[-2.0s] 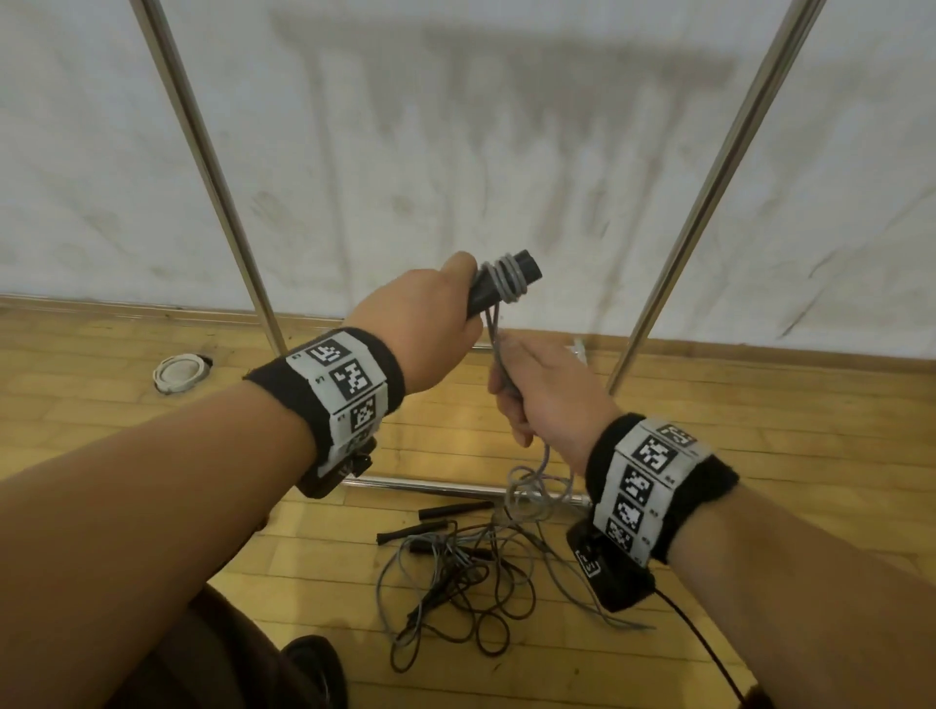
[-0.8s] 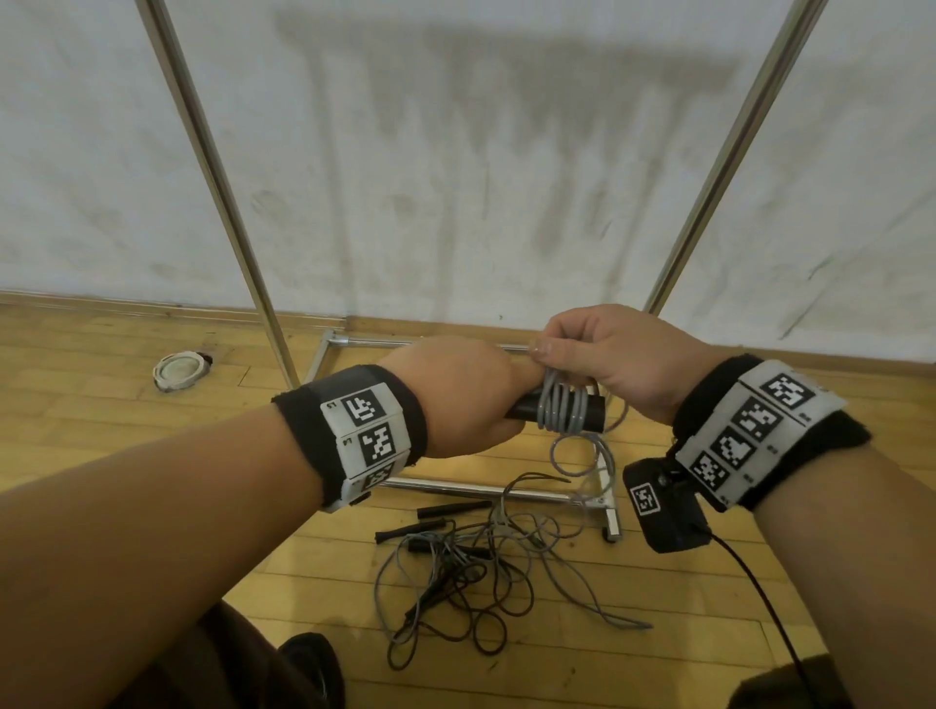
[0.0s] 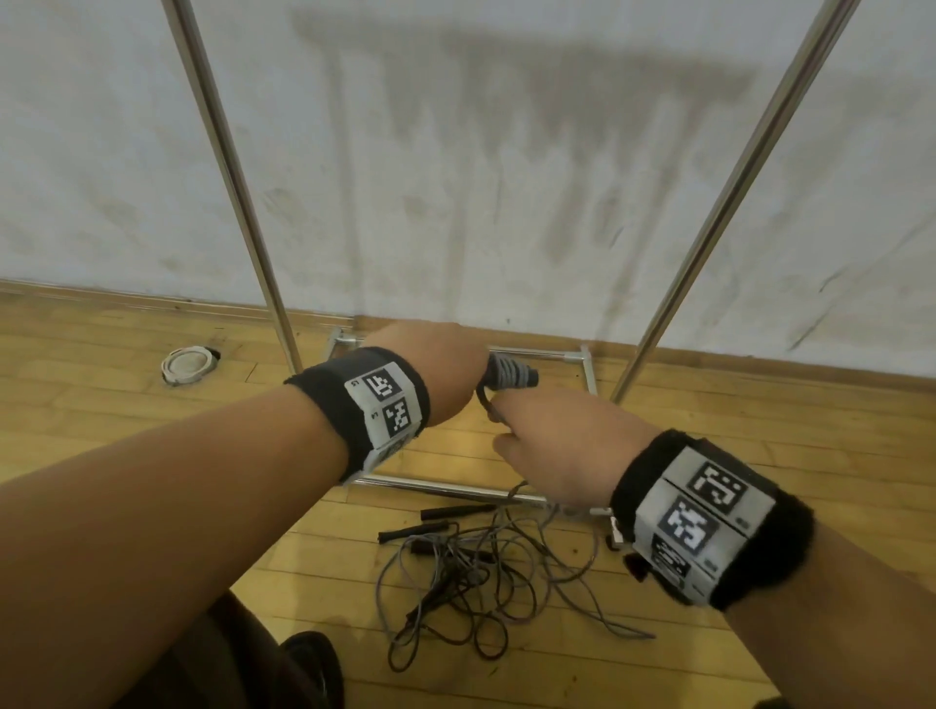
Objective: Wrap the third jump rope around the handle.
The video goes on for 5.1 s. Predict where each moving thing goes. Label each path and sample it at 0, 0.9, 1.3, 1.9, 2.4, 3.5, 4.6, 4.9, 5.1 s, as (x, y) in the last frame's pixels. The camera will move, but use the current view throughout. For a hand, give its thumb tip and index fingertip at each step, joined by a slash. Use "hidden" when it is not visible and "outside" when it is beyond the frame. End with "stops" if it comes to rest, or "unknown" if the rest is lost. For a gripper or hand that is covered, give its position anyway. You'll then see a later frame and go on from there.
gray jump rope with black handles: (499, 373) (529, 329) (512, 304) (504, 286) (497, 254) (459, 322) (487, 324) (458, 282) (491, 309)
left hand: (458, 370)/(455, 380) (482, 323)/(491, 249) (548, 295)/(541, 338) (509, 291)/(519, 317) (516, 261)/(506, 286) (456, 352)/(457, 349) (500, 308)/(489, 336) (464, 265)/(463, 290) (507, 291)/(502, 323)
right hand: (497, 427)/(493, 424) (546, 323)/(542, 352) (530, 307)/(517, 342) (541, 299)/(548, 348) (558, 360)/(568, 395) (515, 358)/(541, 385) (486, 352)/(470, 361) (514, 335)/(500, 365) (522, 370)/(525, 403)

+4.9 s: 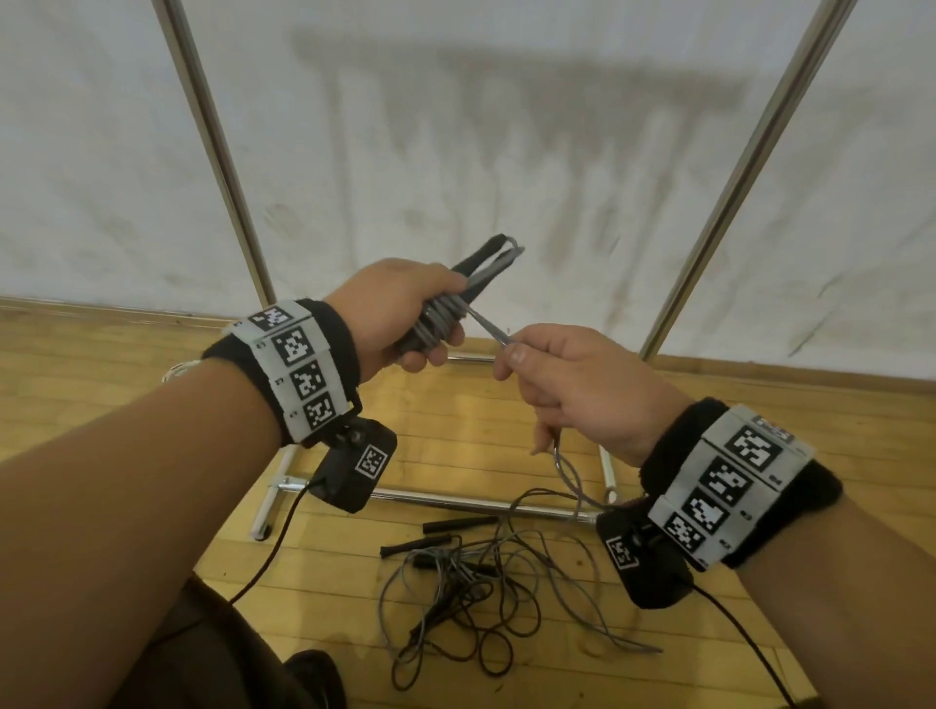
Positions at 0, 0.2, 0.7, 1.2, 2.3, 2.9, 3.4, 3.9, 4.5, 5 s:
gray jump rope with black handles: (455, 298) (489, 325) (514, 467) (483, 334) (480, 334) (519, 474) (486, 325) (483, 308) (502, 404) (459, 294)
left hand: (461, 281)/(461, 306) (504, 308)/(499, 339) (499, 481)/(503, 463) (515, 328)/(499, 337) (499, 324)/(492, 336) (500, 492)/(507, 469) (507, 363)/(508, 328) (498, 283)/(500, 309) (493, 426)/(495, 413) (491, 265)/(481, 284)
right hand: (512, 351)/(499, 381) (521, 385)/(524, 418) (512, 424)/(526, 432) (523, 378)/(522, 400) (504, 386)/(498, 411) (516, 422)/(531, 439) (516, 372)/(515, 389) (546, 393)/(543, 418) (528, 362)/(535, 391) (540, 346)/(546, 372)

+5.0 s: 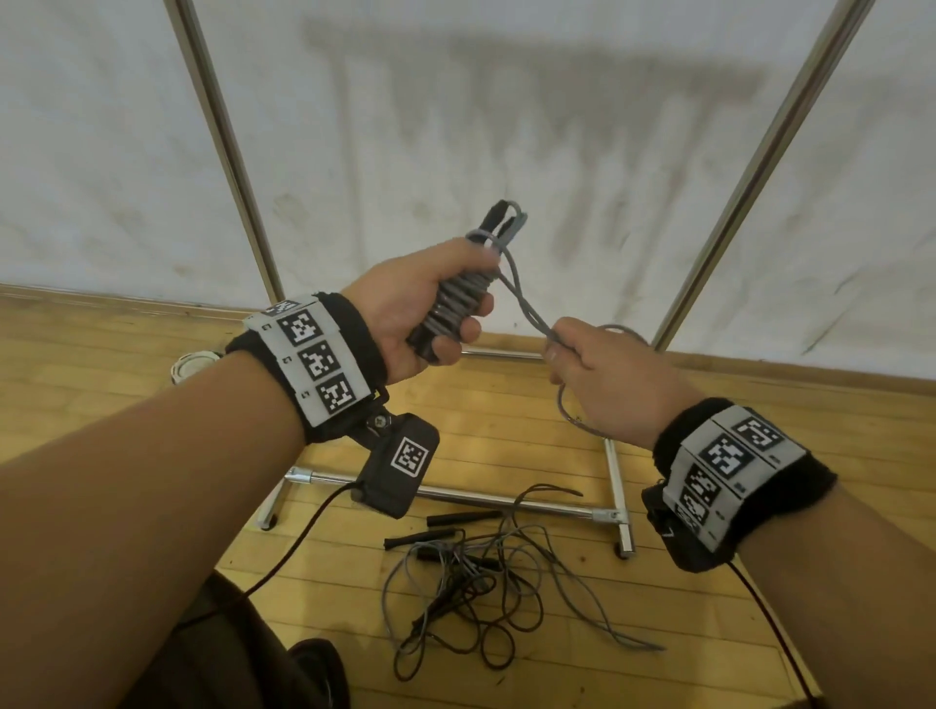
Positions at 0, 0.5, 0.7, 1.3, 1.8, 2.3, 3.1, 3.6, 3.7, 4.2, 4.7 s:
gray jump rope with black handles: (465, 287) (422, 270) (450, 289) (398, 293) (496, 356) (468, 312) (524, 451) (454, 365) (456, 358) (460, 316) (516, 493)
left hand: (497, 257)/(487, 277) (429, 230)/(442, 256) (454, 280)/(462, 298) (404, 296)/(408, 306) (516, 326)/(524, 352) (498, 255)/(496, 306) (525, 464)/(508, 455) (495, 346)/(494, 339) (496, 338)/(496, 329) (487, 273)/(482, 298) (534, 507)/(520, 481)
right hand: (547, 340)/(552, 367) (544, 416)/(540, 400) (568, 390)/(557, 362) (622, 329)/(606, 337) (495, 383)/(487, 389) (520, 361)/(510, 387) (532, 391)/(540, 409) (514, 356)/(515, 371) (522, 352)/(525, 372) (536, 358)/(531, 385) (528, 431)/(536, 432)

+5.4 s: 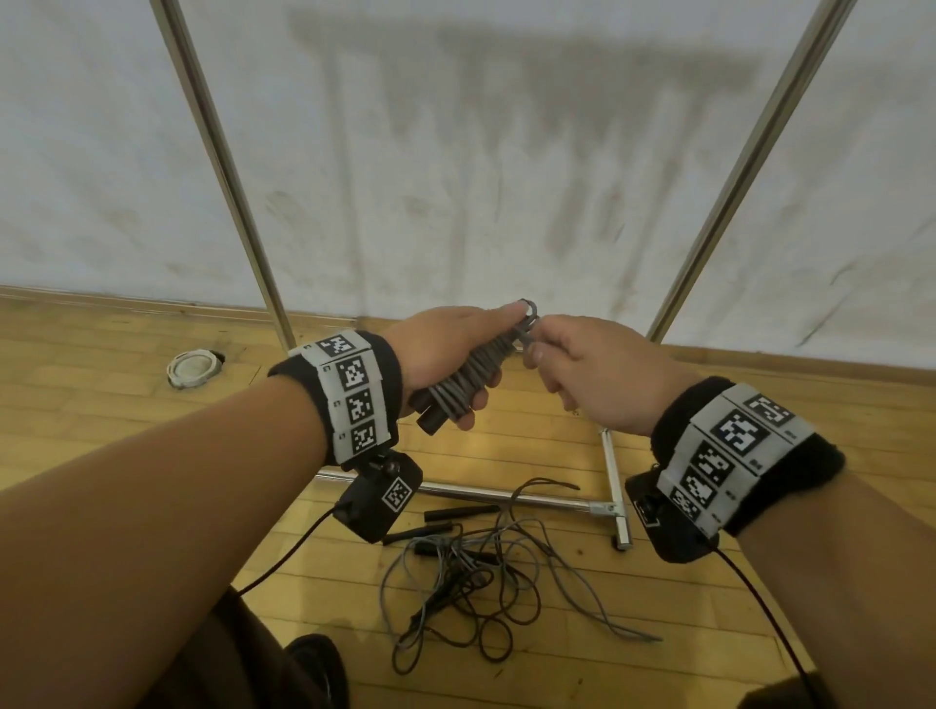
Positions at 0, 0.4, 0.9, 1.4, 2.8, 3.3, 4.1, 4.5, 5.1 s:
gray jump rope with black handles: (472, 370) (479, 359) (519, 454) (475, 377) (461, 389) (461, 387) (484, 360) (501, 347) (506, 343)
left hand: (525, 316)/(512, 347) (532, 313)/(527, 347) (535, 465)/(510, 466) (523, 334)/(521, 341) (514, 368)/(509, 368) (517, 366)/(508, 369) (510, 356)/(503, 355) (520, 345)/(508, 350) (521, 337)/(506, 356)
right hand: (530, 343)/(524, 365) (545, 366)/(539, 388) (533, 400)/(535, 414) (544, 316)/(527, 339) (526, 334)/(529, 329) (519, 326)/(526, 323) (530, 328)/(536, 328) (538, 319)/(545, 318) (551, 303)/(552, 317)

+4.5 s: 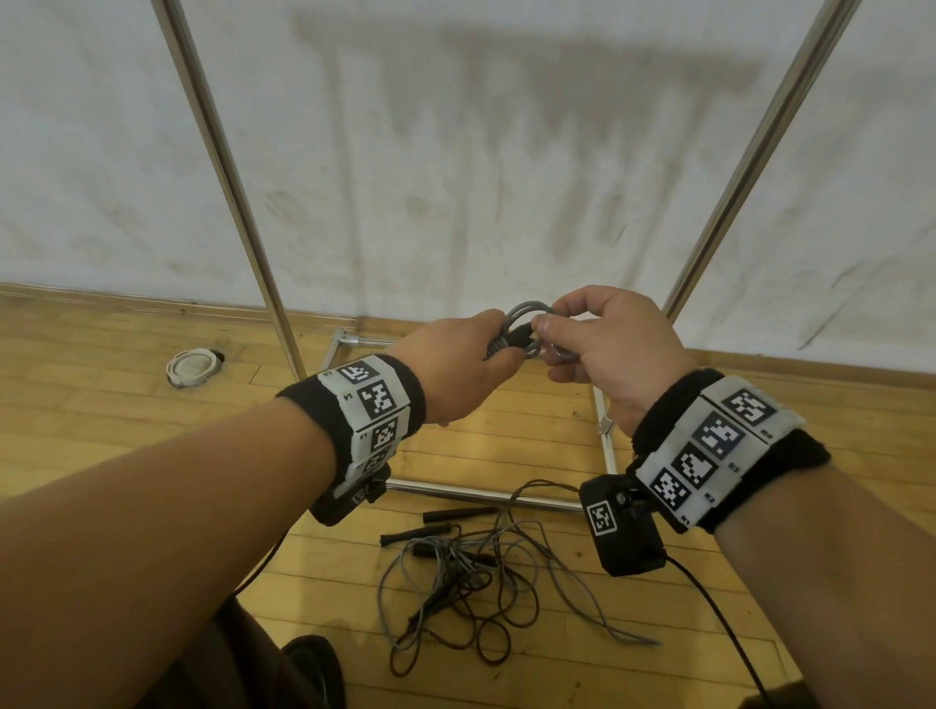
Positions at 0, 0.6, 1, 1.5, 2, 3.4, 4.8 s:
gray jump rope with black handles: (500, 348) (506, 344) (508, 352) (492, 345) (492, 344) (465, 384) (469, 351)
left hand: (519, 346)/(507, 351) (521, 338)/(505, 357) (519, 350)/(501, 355) (503, 346)/(489, 361) (501, 346)/(485, 357) (524, 289)/(504, 362) (500, 260)/(504, 330)
right hand: (538, 320)/(545, 319) (551, 305)/(552, 318) (546, 319)/(542, 333) (530, 335)/(522, 328) (527, 322)/(519, 312) (512, 325)/(504, 322) (551, 318)/(537, 308)

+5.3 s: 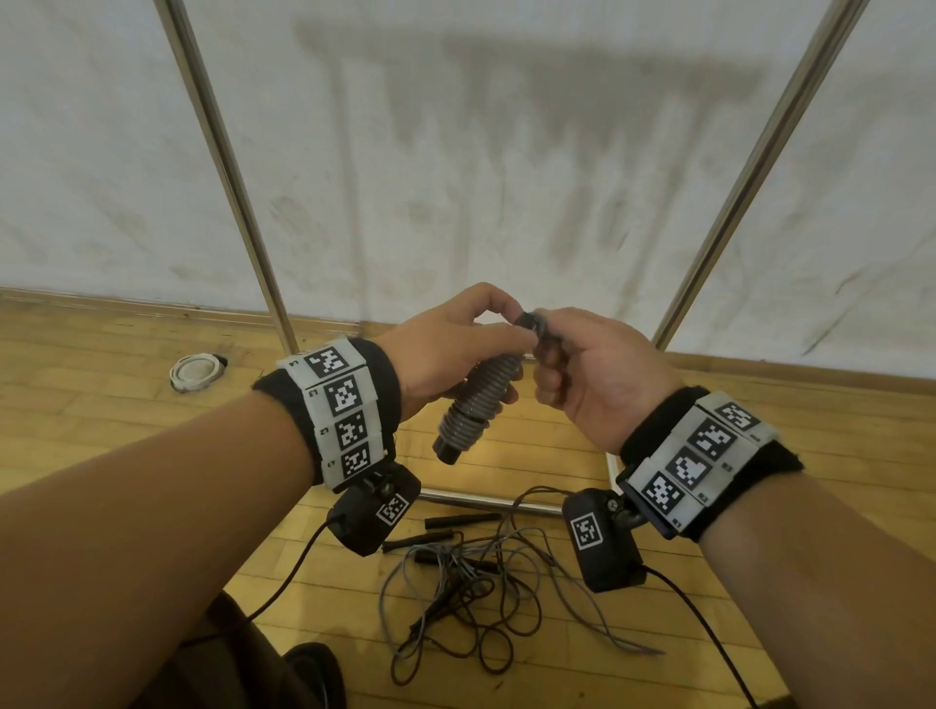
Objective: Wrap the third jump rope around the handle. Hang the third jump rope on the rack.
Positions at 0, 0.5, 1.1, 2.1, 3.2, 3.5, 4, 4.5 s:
gray jump rope with black handles: (484, 389) (466, 400) (436, 424) (508, 341) (516, 381) (532, 338) outside outside
left hand: (534, 333)/(522, 330) (540, 333)/(528, 365) (516, 348)/(511, 378) (522, 346)/(504, 366) (529, 295)/(524, 294) (525, 217)/(511, 206) outside outside
right hand: (532, 313)/(526, 324) (529, 330)/(525, 327) (544, 326)/(545, 318) (532, 277)/(528, 311) (533, 242)/(528, 264) (543, 174)/(533, 170) outside unknown

